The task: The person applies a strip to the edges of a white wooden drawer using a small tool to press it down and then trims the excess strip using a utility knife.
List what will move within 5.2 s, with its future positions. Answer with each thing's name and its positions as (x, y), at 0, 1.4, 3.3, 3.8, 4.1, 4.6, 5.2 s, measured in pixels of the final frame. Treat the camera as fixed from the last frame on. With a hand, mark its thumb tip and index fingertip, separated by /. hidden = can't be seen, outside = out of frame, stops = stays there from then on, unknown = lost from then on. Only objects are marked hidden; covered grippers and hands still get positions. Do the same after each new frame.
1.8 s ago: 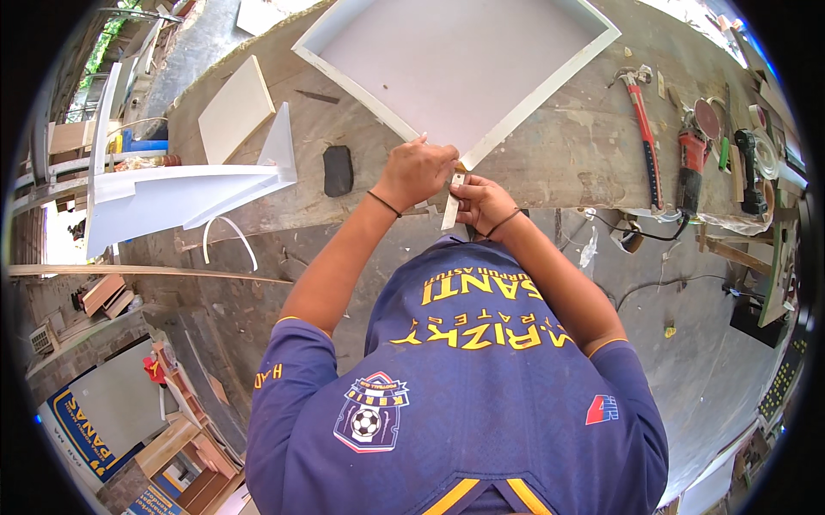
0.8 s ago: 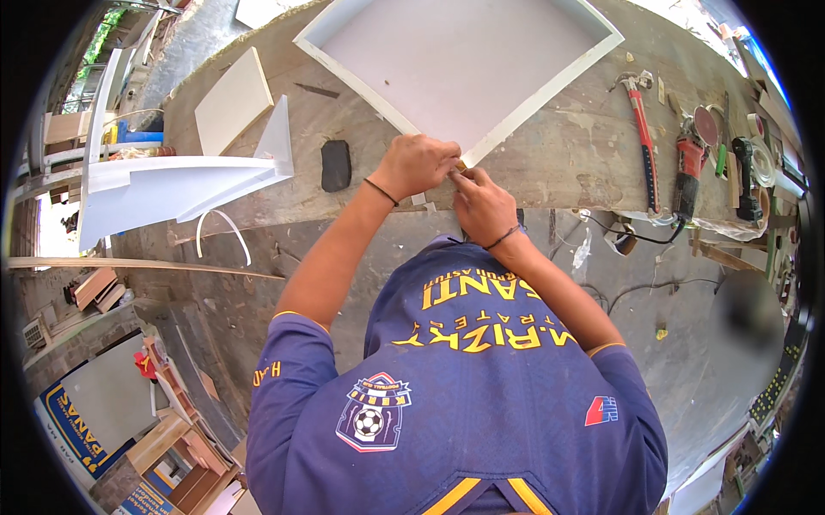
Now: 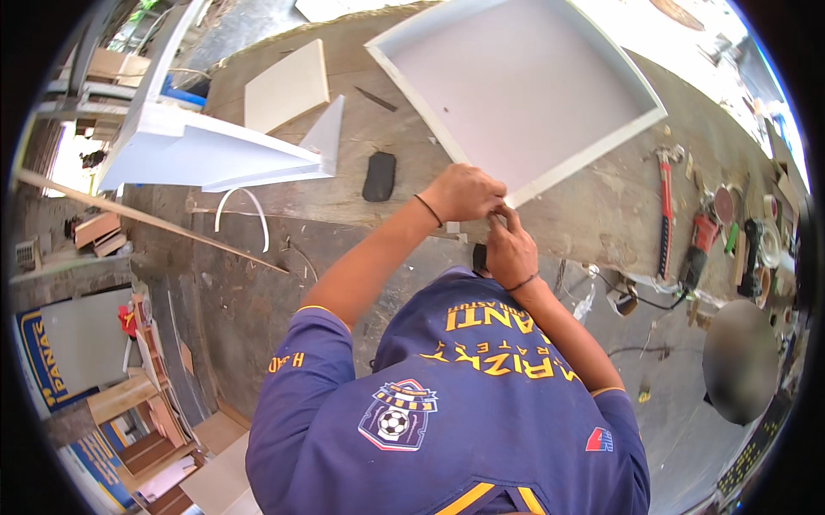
small dark hand tool: (496, 214) (505, 210) (631, 208) (652, 221) (680, 222) (714, 234) hidden
left hand: (498, 201)/(493, 198) (491, 203)/(490, 200) (480, 196)/(468, 200) (482, 204)/(469, 206) (467, 196)/(462, 210) (442, 199)/(437, 201) (454, 177)/(446, 185)
right hand: (495, 237)/(490, 215) (507, 211)/(508, 208) (623, 212)/(620, 199) (647, 222)/(643, 210) (671, 222)/(674, 214) (710, 236)/(714, 233) (702, 222)/(715, 217)

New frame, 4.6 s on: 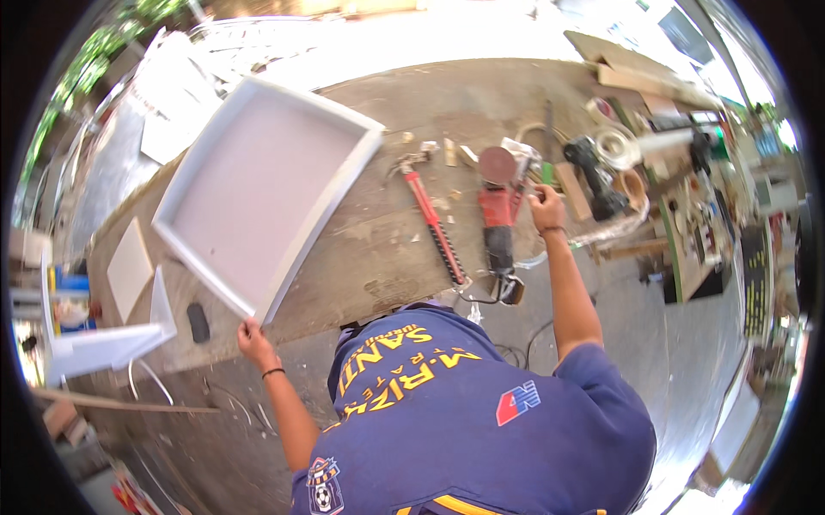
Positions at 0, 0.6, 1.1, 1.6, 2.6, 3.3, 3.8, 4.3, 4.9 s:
white wooden drawer: (264, 193) (259, 191) (255, 192) (219, 209) (164, 202) (133, 174) (127, 149) (120, 152) (136, 181)
red utility knife: hidden hidden (567, 173) (480, 217) (395, 247) (351, 179) (291, 200) (306, 211) (369, 267)
left hand: (247, 317)/(250, 318) (242, 298)/(247, 304) (254, 289)/(245, 287) (189, 298)/(187, 295) (128, 265)/(122, 243) (162, 204)/(124, 175) (185, 182)/(127, 155) (174, 192)/(129, 155) (151, 223)/(125, 182)
right hand: (530, 196)/(536, 189) (520, 187)/(535, 171) (573, 158)/(586, 161) (496, 172)/(481, 176) (391, 265)/(380, 234) (364, 241)/(346, 159) (333, 226)/(270, 138) (331, 254)/(320, 204) (360, 274)/(379, 239)

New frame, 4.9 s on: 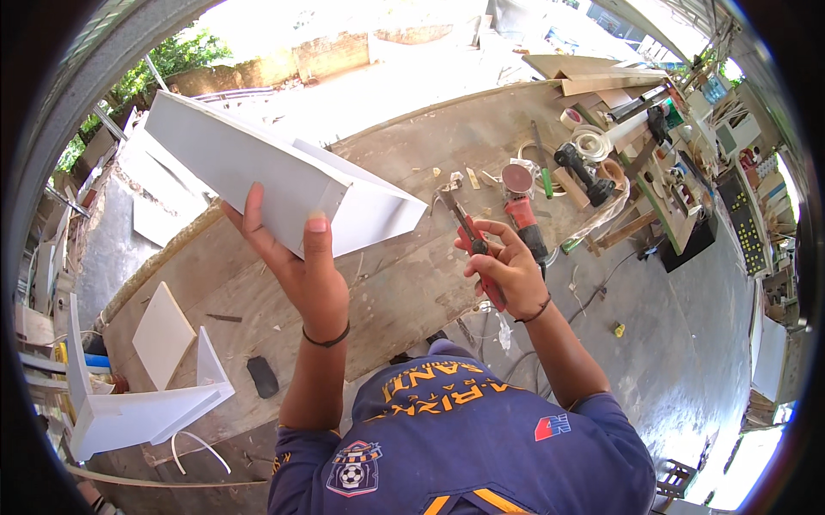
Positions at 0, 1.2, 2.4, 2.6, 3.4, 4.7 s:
white wooden drawer: (281, 178) (277, 166) (297, 162) (283, 167) (265, 153) (253, 162)
red utility knife: (477, 251) (499, 265) (500, 272) (493, 266) (474, 173) (447, 178)
left hand: (307, 216)/(255, 182) (325, 199)/(268, 166) (322, 184)/(273, 153) (320, 188)/(267, 158) (367, 182)/(270, 157) (361, 201)/(271, 175)
right hand: (474, 256)/(478, 230) (502, 250)/(492, 230) (501, 265)/(497, 242) (501, 261)/(496, 234) (509, 202)/(475, 149) (503, 197)/(449, 157)

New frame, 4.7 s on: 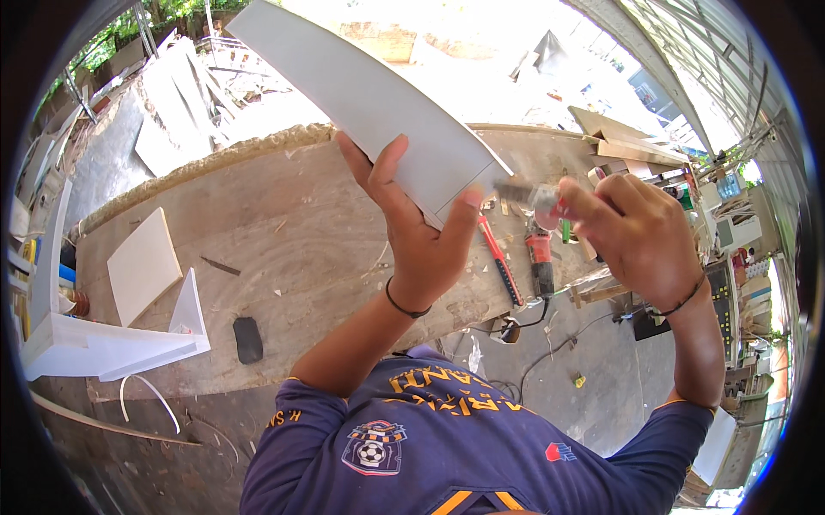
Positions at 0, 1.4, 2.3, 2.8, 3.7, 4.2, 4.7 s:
white wooden drawer: (380, 109) (363, 121) (357, 122) (349, 121) (325, 114) (305, 115) (314, 125)
red utility knife: (554, 202) (565, 196) (557, 196) (467, 121) (294, 11) (259, 12) (267, 12)
left hand: (471, 193)/(400, 131) (443, 214)/(373, 152) (437, 222)/(368, 161) (445, 219)/(378, 164) (461, 246)/(400, 193) (429, 246)/(360, 196) (444, 260)/(396, 221)
right hand: (589, 232)/(569, 186) (599, 209)/(572, 174) (582, 208)/(547, 178) (500, 134)/(473, 107) (307, 11)/(296, 6) (271, 10)/(264, 7) (279, 12)/(273, 8)

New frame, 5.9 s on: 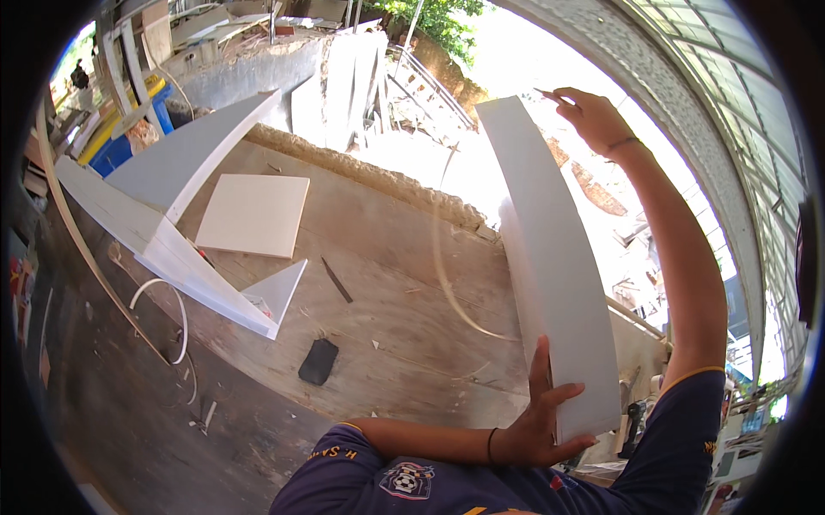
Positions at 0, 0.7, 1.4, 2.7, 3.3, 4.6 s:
white wooden drawer: (557, 264) (544, 257) (551, 261) (566, 337) (529, 308) (498, 334)
red utility knife: (556, 98) (552, 113) (523, 97) (600, 361) (590, 269) (662, 349)
left hand: (589, 438)/(580, 382) (591, 443)/(589, 395) (576, 447)/(570, 397) (541, 417)/(509, 355) (423, 305)/(413, 283) (460, 276)/(405, 240)
right hand: (557, 109)/(553, 98) (564, 123)/(559, 106) (509, 108)/(526, 115) (580, 397)/(578, 382) (570, 302)/(580, 291) (647, 380)/(649, 362)

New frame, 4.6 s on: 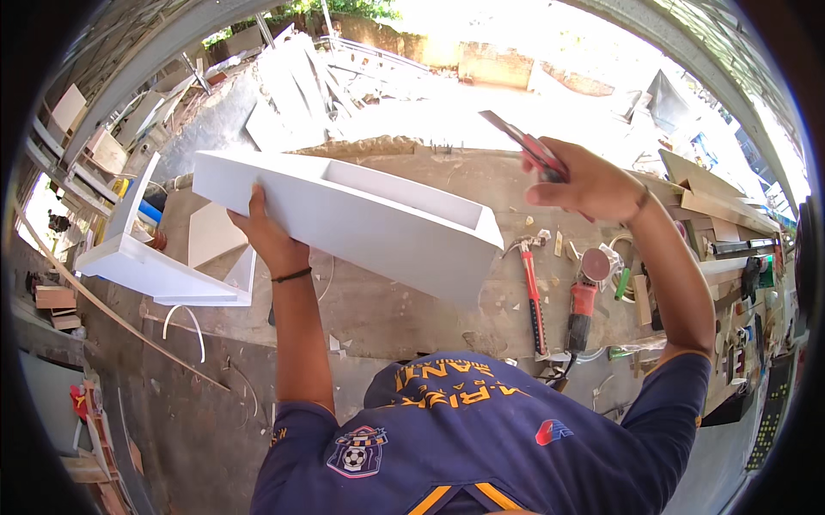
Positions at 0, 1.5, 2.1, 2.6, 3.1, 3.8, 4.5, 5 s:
white wooden drawer: (355, 219) (361, 244) (366, 226) (363, 221) (358, 233) (358, 252) stops
red utility knife: (534, 149) (550, 263) (552, 224) (532, 245) (506, 305) (541, 279) (534, 269) (528, 273)
left hand: (257, 187)/(239, 186) (246, 204)/(234, 201) (256, 181)/(234, 182) (257, 178)/(233, 183) (244, 200)/(237, 194) (233, 220)/(246, 208) (233, 220)/(242, 210) (238, 222)/(238, 214)
right hand: (530, 195)/(534, 175) (569, 280)/(539, 227) (567, 239)/(536, 190) (519, 274)/(495, 222) (507, 294)/(493, 275) (562, 299)/(542, 245) (555, 291)/(528, 237) (549, 293)/(518, 241)

